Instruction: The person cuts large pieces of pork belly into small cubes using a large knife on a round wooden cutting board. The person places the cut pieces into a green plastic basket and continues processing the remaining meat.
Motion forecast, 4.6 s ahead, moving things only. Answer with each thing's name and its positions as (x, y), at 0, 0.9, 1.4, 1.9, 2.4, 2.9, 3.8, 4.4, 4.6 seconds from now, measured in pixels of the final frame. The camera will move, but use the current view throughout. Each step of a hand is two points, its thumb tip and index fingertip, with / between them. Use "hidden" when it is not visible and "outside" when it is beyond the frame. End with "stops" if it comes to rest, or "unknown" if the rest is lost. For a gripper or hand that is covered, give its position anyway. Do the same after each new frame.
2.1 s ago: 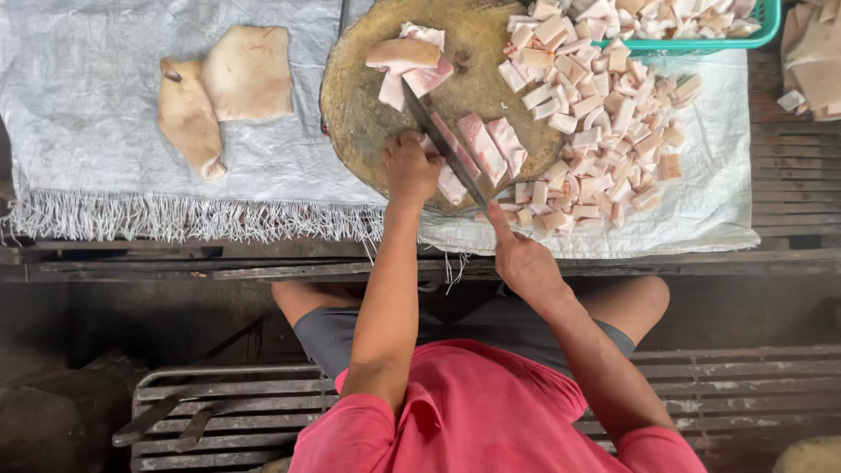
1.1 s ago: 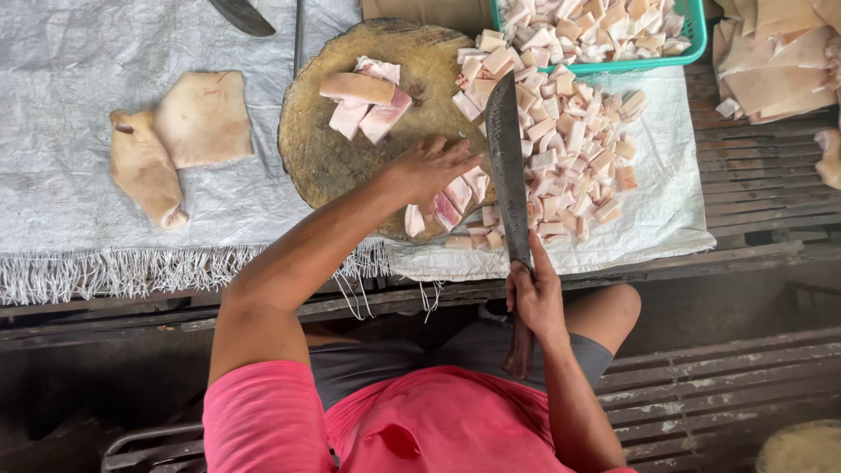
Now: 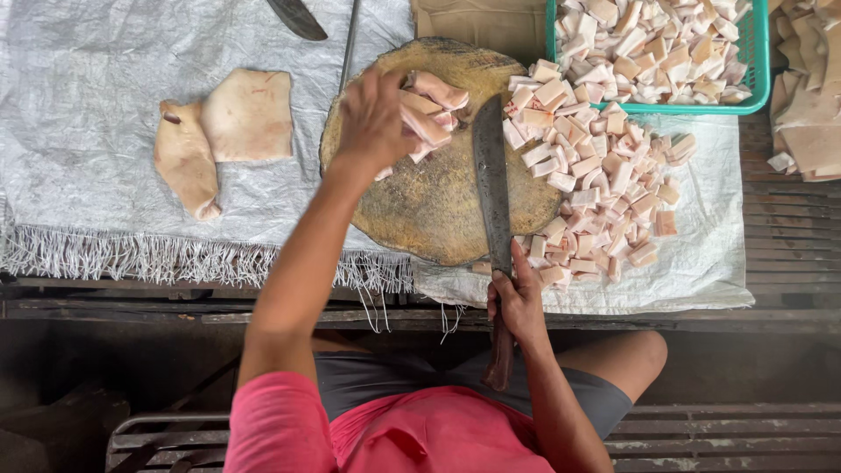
large knife: (494, 197) (525, 198) (530, 199) (498, 201) (479, 212) (475, 219) (534, 207) (497, 203) (534, 187)
pale pink pork strip: (382, 172) (498, 226) (494, 228) (485, 230) (481, 235) (479, 237) hidden hidden hidden
flat tan-skinned pork strip: hidden (419, 151) (419, 151) (419, 151) (419, 151) (419, 151) (479, 206) (484, 224) (475, 228)
left hand: (412, 154)/(398, 79) (481, 219)/(477, 202) (457, 242)/(454, 218) (457, 238)/(454, 219) (462, 237)/(458, 221) (467, 244)/(452, 224) (460, 219)/(463, 208) (456, 243)/(454, 215) (456, 244)/(453, 220)
right hand: (496, 276)/(513, 238) (536, 304)/(556, 265) (545, 303)/(558, 266) (531, 311)/(536, 274) (524, 323)/(523, 280) (518, 326)/(517, 287) (555, 307)/(567, 270) (535, 312)/(536, 272) (560, 317)/(575, 277)

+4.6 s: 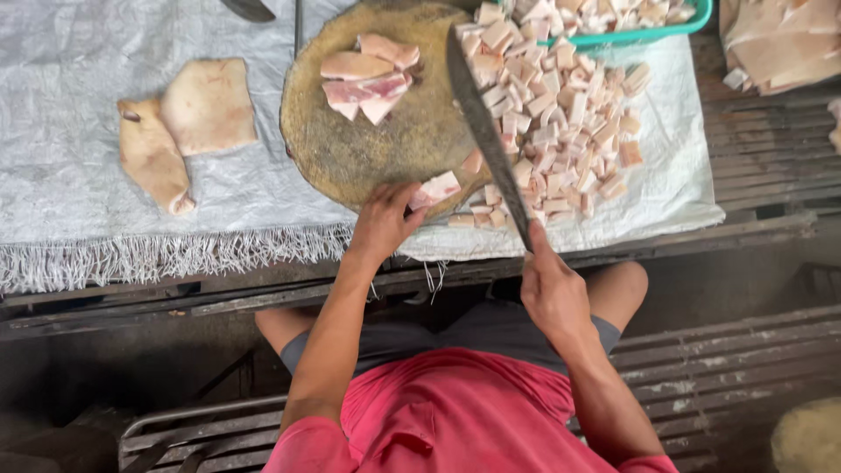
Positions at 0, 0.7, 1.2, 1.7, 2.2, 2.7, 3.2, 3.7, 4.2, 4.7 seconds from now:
large knife: (489, 142) (469, 165) (442, 183) (440, 201) (486, 159) (499, 150) (470, 161) (459, 170) (445, 175) (457, 169)
red-streaked pork strip: (365, 88) (365, 88) (365, 88) (365, 88) (386, 110) (450, 175) (451, 178) (441, 188) (431, 193) (444, 184)
left hand: (424, 212)/(417, 188) (436, 206)/(428, 194) (442, 213)/(427, 196) (366, 142)/(355, 113) (368, 123)/(361, 109) (438, 198)/(425, 171) (426, 204)/(414, 176) (428, 207)/(421, 187) (428, 208)/(421, 189) (448, 195)/(438, 184)
right hand: (532, 267)/(539, 225) (507, 270)/(510, 231) (501, 282)/(495, 242) (503, 288)/(499, 245) (523, 246)/(527, 213) (527, 259)/(539, 216) (515, 260)/(515, 219) (510, 268)/(507, 227) (504, 270)/(499, 230) (505, 275)/(503, 231)

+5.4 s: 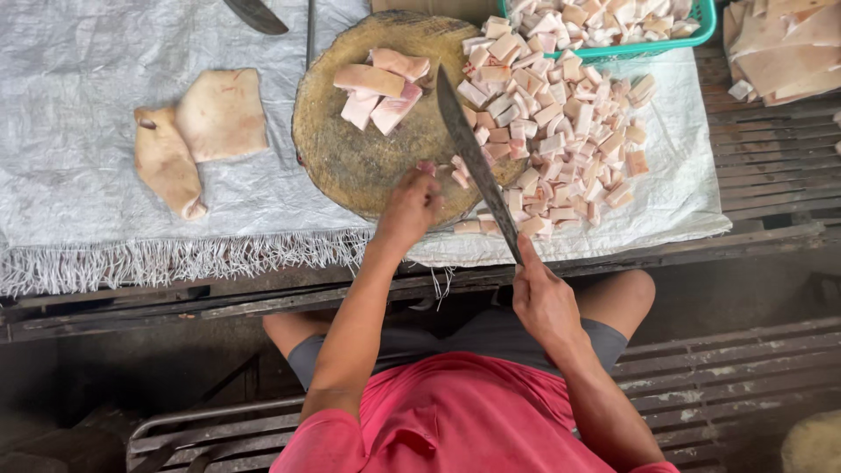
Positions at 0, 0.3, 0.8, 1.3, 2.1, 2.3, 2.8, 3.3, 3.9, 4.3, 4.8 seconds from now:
large knife: (477, 164) (435, 189) (497, 148) (497, 145) (509, 122) (459, 178) (451, 169) (451, 174) (486, 161) (490, 159) (497, 167)
wide pink pork strip: (396, 109) (396, 109) (395, 103) (450, 185) (447, 187) (444, 193) (440, 190) (438, 198) hidden hidden hidden
pale fatty pork strip: (359, 109) (359, 109) (359, 109) (359, 109) (359, 109) (359, 109) (359, 109) (359, 109) (369, 108) (366, 111) (441, 194)
left hand: (440, 196)/(433, 192) (375, 149)/(366, 131) (413, 134)/(378, 100) (439, 214)/(434, 176) (424, 208)/(429, 194) (424, 209)/(428, 195) (426, 207)/(427, 195) (422, 213)/(429, 200) (372, 125)/(354, 112) (353, 105)/(349, 94) (425, 193)/(423, 179)
right hand: (523, 278)/(527, 232) (495, 273)/(491, 237) (531, 249)/(538, 213) (530, 259)/(540, 219) (529, 255)/(548, 226) (512, 275)/(511, 233) (509, 266)/(504, 231) (505, 272)/(504, 230) (522, 250)/(534, 213) (519, 249)/(532, 212) (524, 265)/(535, 223)

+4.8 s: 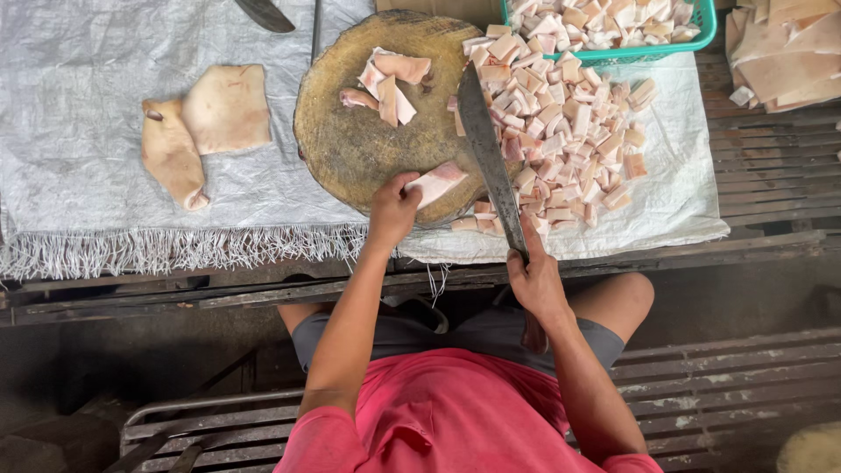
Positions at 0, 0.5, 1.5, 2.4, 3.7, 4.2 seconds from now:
large knife: (491, 160) (526, 111) (492, 118) (454, 162) (476, 160) (459, 168)
narrow tan-skinned pork strip: (388, 101) (388, 101) (388, 101) (388, 101) (439, 184) (434, 189)
left hand: (421, 185)/(419, 172) (435, 207)/(428, 175) (419, 210)/(422, 194) (405, 198)/(408, 181) (430, 207)/(426, 180) (427, 205)/(421, 189)
right hand: (516, 257)/(528, 216) (544, 252)/(566, 221) (527, 255)/(542, 221) (508, 273)/(508, 228) (515, 266)/(521, 226) (509, 271)/(508, 228)

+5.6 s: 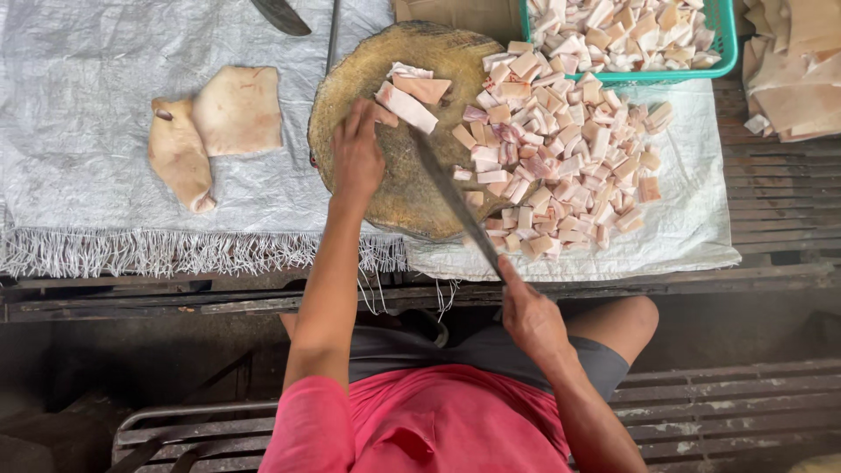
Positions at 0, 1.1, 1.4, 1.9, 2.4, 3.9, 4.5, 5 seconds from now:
large knife: (455, 201) (489, 166) (473, 191) (465, 186) (492, 160) (489, 176) (497, 157) (484, 165)
short pork piece: (384, 116) (452, 202) (452, 209) (447, 212) (446, 209) hidden hidden hidden
long pork strip with tan skin and white fat: (406, 108) (406, 108) (406, 108) (406, 108) (406, 108) (425, 134) (459, 197) (454, 199)
left hand: (372, 137)/(371, 102) (443, 221)/(441, 200) (444, 228)/(442, 213) (441, 231)/(438, 215) (443, 232)/(426, 211) (417, 160)/(412, 129) (440, 222)/(441, 187) (423, 228)/(432, 207)
right hand: (504, 293)/(506, 254) (526, 279)/(535, 238) (513, 293)/(512, 253) (508, 300)/(507, 260) (521, 295)/(538, 266) (522, 267)/(529, 228) (531, 274)/(540, 232) (527, 272)/(534, 232)

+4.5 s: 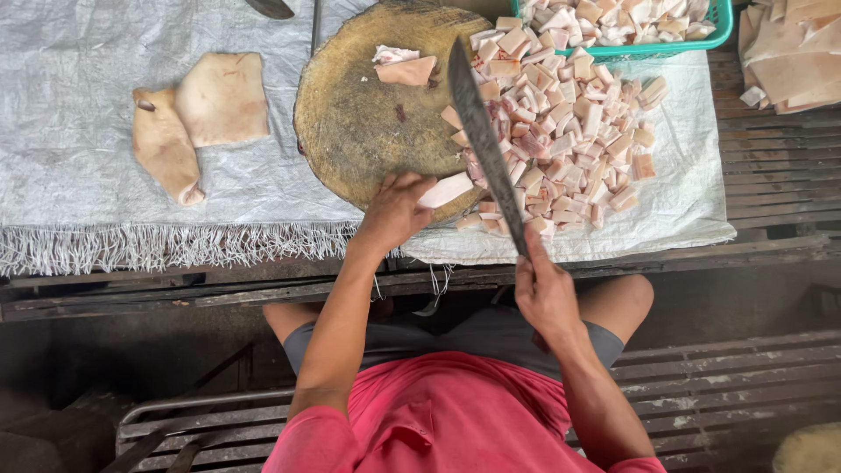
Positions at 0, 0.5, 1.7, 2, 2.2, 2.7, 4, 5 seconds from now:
large knife: (488, 147) (474, 156) (494, 128) (456, 169) (449, 185) (471, 162) (456, 176) (432, 184)
tapered tan-skinned pork strip: (406, 71) (406, 71) (406, 71) (406, 71) (406, 71) (407, 85) (424, 188) (415, 191)
left hand: (431, 215)/(432, 180) (415, 222)/(423, 201) (416, 211)/(430, 199) (423, 206)/(431, 198) (387, 152)/(391, 143) (400, 106)/(399, 86) (418, 212)/(412, 193) (423, 214)/(418, 196)
right hand: (524, 266)/(533, 223) (520, 264)/(526, 223) (529, 271)/(547, 241) (508, 278)/(509, 236) (507, 295)/(509, 252) (514, 252)/(517, 215) (508, 273)/(508, 228) (491, 275)/(486, 234)

